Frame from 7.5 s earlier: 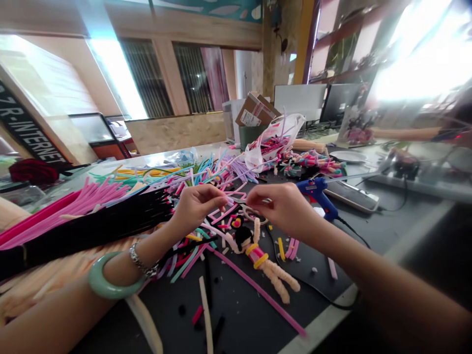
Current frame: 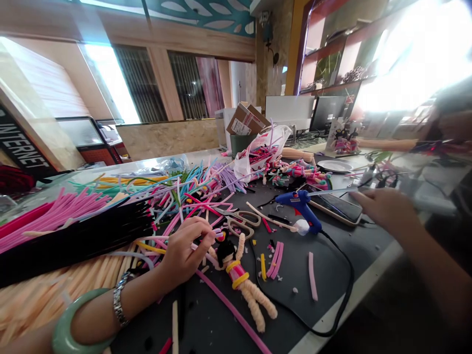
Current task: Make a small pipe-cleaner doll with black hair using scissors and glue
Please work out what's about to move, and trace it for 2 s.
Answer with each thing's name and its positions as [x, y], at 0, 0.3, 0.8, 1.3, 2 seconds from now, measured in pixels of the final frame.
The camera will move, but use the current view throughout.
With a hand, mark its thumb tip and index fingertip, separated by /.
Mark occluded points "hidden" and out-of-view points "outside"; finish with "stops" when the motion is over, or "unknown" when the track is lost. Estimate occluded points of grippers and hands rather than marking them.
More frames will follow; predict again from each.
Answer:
left hand: [210, 233]/[212, 242] [220, 263]/[225, 265] [224, 279]/[234, 272] [220, 279]/[225, 279] [222, 271]/[226, 276]

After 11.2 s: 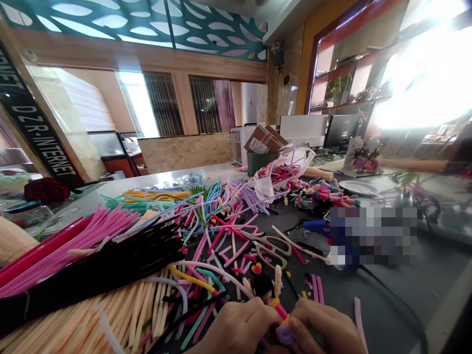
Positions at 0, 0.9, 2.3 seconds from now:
left hand: outside/[277, 332] outside/[274, 351] outside
right hand: [292, 319]/[293, 342] [287, 333]/outside [286, 342]/outside

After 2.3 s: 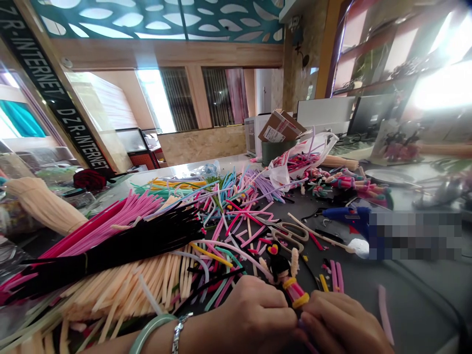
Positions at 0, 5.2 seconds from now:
left hand: [304, 336]/[278, 339] [282, 301]/[287, 302]
right hand: [303, 311]/[311, 337] [310, 295]/[294, 296]

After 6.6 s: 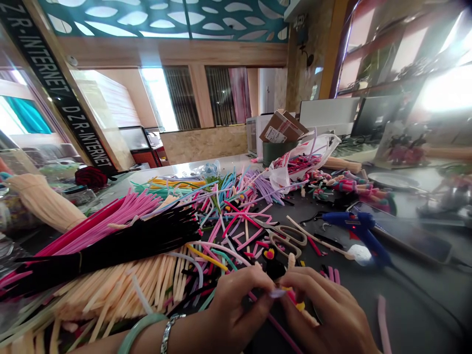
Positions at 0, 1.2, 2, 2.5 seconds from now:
left hand: [268, 300]/[276, 298] [276, 292]/[280, 284] [280, 294]/[270, 296] [281, 298]/[267, 291]

